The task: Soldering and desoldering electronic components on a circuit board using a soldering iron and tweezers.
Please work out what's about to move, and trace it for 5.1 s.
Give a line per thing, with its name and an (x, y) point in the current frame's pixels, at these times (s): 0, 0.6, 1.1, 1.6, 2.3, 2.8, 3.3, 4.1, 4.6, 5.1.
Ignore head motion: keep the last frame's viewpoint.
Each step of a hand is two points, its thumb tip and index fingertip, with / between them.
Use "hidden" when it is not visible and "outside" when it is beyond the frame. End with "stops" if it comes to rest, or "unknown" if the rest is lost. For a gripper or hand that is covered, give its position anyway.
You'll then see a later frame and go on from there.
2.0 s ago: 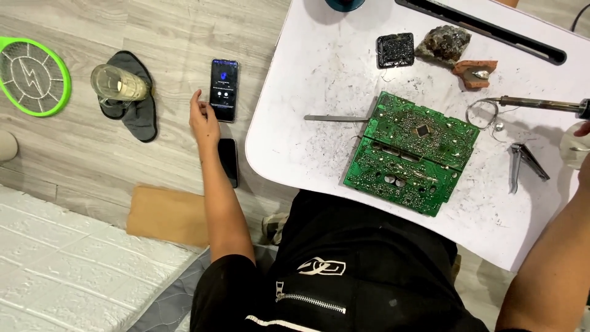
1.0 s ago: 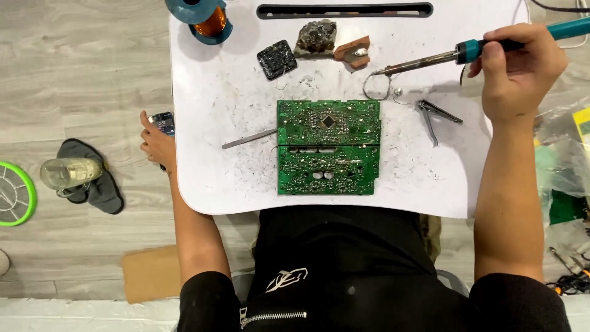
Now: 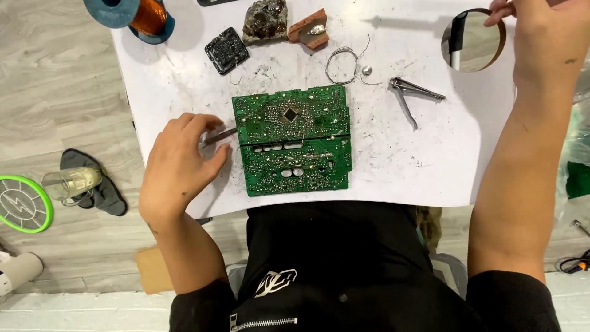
teal-handled soldering iron: (410, 18) (398, 3) (371, 7) (349, 9) (348, 17) (355, 20) (332, 28) stops
metal tweezers: (219, 136) (203, 134) (202, 123) (218, 120) (276, 109) (284, 107) (284, 102) (309, 110) (367, 116) (351, 113)
left hand: (225, 148)/(220, 126) (198, 143)/(195, 136) (195, 135)/(190, 126) (210, 127)/(211, 118) (263, 114)/(268, 107) (266, 109)/(270, 102) (270, 107)/(272, 101) (293, 112)/(273, 86) (298, 134)/(286, 124) (311, 134)/(302, 74)
right hand: outside (436, 7)/outside outside/(421, 3) outside/(426, 1) outside/(428, 28) outside/(425, 25) (392, 38)/(406, 49) (336, 92)/(332, 88) (336, 131)/(337, 122) (324, 115)/(322, 108)

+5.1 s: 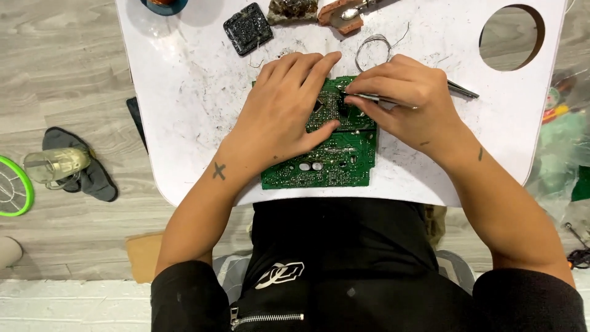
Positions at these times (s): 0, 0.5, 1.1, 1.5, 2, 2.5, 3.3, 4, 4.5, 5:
metal tweezers: (378, 99) (386, 97) (393, 94) (391, 93) (391, 92) (399, 89) (407, 90) (398, 85) (396, 86) (387, 89)
green circuit board: (317, 133) (321, 129) (321, 126) (322, 126) (322, 127) (327, 126) (338, 126) stops
left hand: (335, 119)/(334, 50) (336, 172)/(354, 63) (316, 181)/(354, 71) (316, 181)/(354, 72) (315, 182)/(355, 73) (329, 177)/(351, 62) (336, 89)/(344, 66) (332, 84)/(332, 80) (338, 79)/(337, 73) (337, 81)/(335, 76)
right hand: (352, 99)/(351, 91) (360, 89)/(358, 85) (364, 81)/(363, 80) (363, 81)/(363, 80) (363, 83)/(363, 82) (365, 83)/(365, 79) (369, 83)/(372, 79) (367, 84)/(371, 81) (364, 83)/(368, 80) (356, 85)/(359, 82)

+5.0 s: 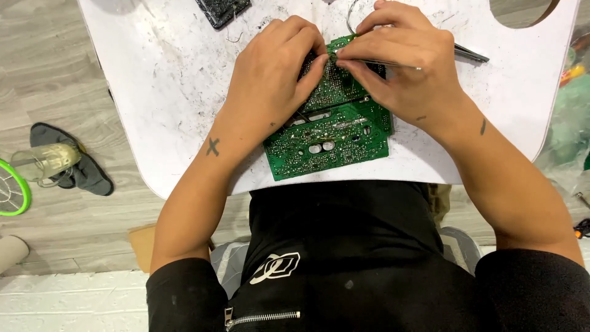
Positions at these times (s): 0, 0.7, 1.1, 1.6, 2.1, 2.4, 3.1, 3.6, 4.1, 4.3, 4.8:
metal tweezers: (380, 63) (381, 67) (381, 61) (383, 60) (384, 63) (387, 59) (354, 80) (346, 86) (355, 78) stops
left hand: (322, 57)/(319, 51) (281, 113)/(311, 32) (258, 78)/(303, 33) (280, 70)/(306, 36) (287, 73)/(307, 41) (287, 76)/(303, 45) (282, 77)/(298, 45) (269, 64)/(298, 44) (262, 87)/(299, 44) stops
right hand: (344, 60)/(347, 56) (347, 57)/(343, 55) (350, 56)/(346, 54) (350, 55)/(347, 53) (349, 54)/(343, 51) (352, 54)/(348, 52) (316, 77)/(316, 72) (314, 67)/(312, 71) (321, 55)/(320, 63) stops

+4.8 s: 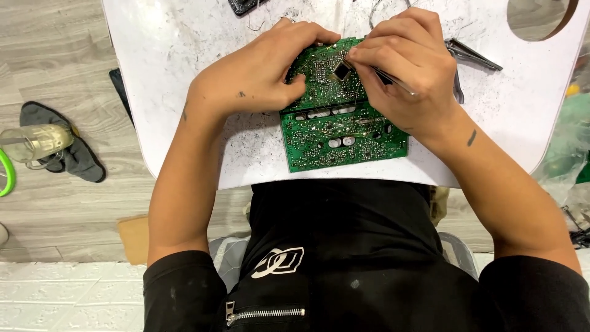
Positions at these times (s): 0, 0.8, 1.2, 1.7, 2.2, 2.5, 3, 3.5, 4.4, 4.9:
metal tweezers: (386, 77) (366, 256) (383, 288) (383, 303) (389, 318) (469, 272) (440, 66) (431, 58) (413, 59) (407, 64)
green circuit board: (343, 104) (342, 114) (339, 111) stops
left hand: (289, 79)/(331, 39) (323, 53)/(328, 44) (329, 62)/(333, 51) (322, 65)/(326, 51) (323, 74)/(332, 49) (326, 72)/(328, 61) (335, 67)/(333, 58) (342, 54)/(331, 53) (346, 47)/(338, 52) (348, 44)/(338, 46)
right hand: (352, 51)/(352, 58) (382, 270)/(376, 263) (413, 328)/(389, 290) outside/(390, 320) outside/(401, 330) (433, 256)/(448, 264) (391, 71)/(392, 71) (388, 60)/(388, 56) (386, 57)/(382, 59) (382, 62)/(377, 63)

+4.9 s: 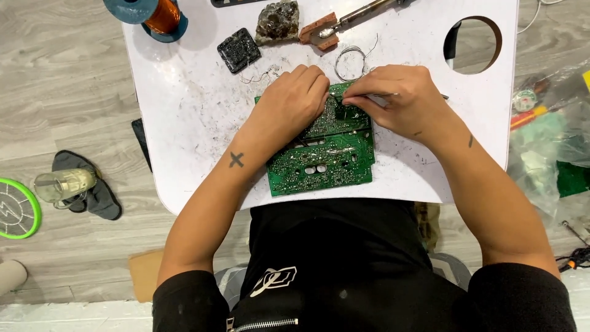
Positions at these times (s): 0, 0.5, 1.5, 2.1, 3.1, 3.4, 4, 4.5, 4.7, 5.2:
metal tweezers: (371, 96) (371, 95) (373, 93) (372, 92) (357, 115) (363, 113) stops
green circuit board: (319, 138) (319, 138) (321, 139) (318, 138) (316, 140) (315, 141) (306, 148) (302, 152) stops
left hand: (323, 84)/(316, 86) (325, 85)/(316, 87) (325, 90)/(320, 88) (323, 91)/(319, 87) (317, 95)/(325, 81) (320, 104)/(322, 92) (313, 114)/(319, 104) (313, 121)/(317, 109) (315, 119)/(317, 108) (316, 116)/(316, 108)
right hand: (351, 95)/(347, 96) (350, 98)/(347, 97) (348, 99)/(350, 93) (344, 97)/(344, 88) (339, 103)/(337, 103) (345, 106)/(340, 105) (348, 114)/(345, 113) (345, 121)/(343, 117) stops

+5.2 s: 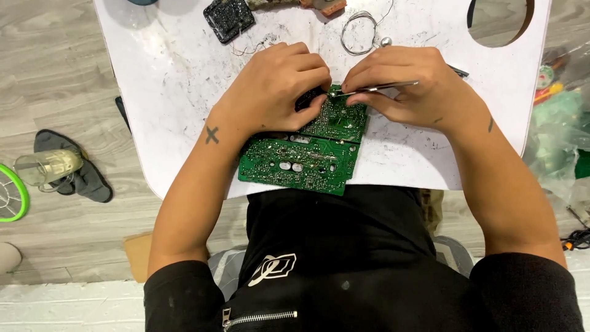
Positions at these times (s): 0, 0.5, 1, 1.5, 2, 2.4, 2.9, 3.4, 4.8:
teal-handled soldering iron: outside outside outside outside outside outside outside outside (414, 79)
metal tweezers: (377, 88) (377, 111) (325, 161) (249, 145) (308, 159) (290, 165) (236, 154) (242, 145) (287, 126)
green circuit board: (302, 136) (304, 135) (304, 135) (303, 138) (296, 136) (286, 133) (267, 110) (264, 105) (264, 105)
left hand: (318, 94)/(319, 84) (293, 78)/(316, 64) (317, 162)/(346, 144) (275, 157)/(249, 143) (352, 186)/(306, 138) (321, 186)/(288, 152) (255, 169)/(231, 148) (242, 154)/(246, 133) (284, 127)/(288, 116)
right hand: (353, 103)/(353, 93) (355, 101)/(354, 97) (331, 158)/(324, 177) outside outside outside outside outside (449, 81)/(462, 59)

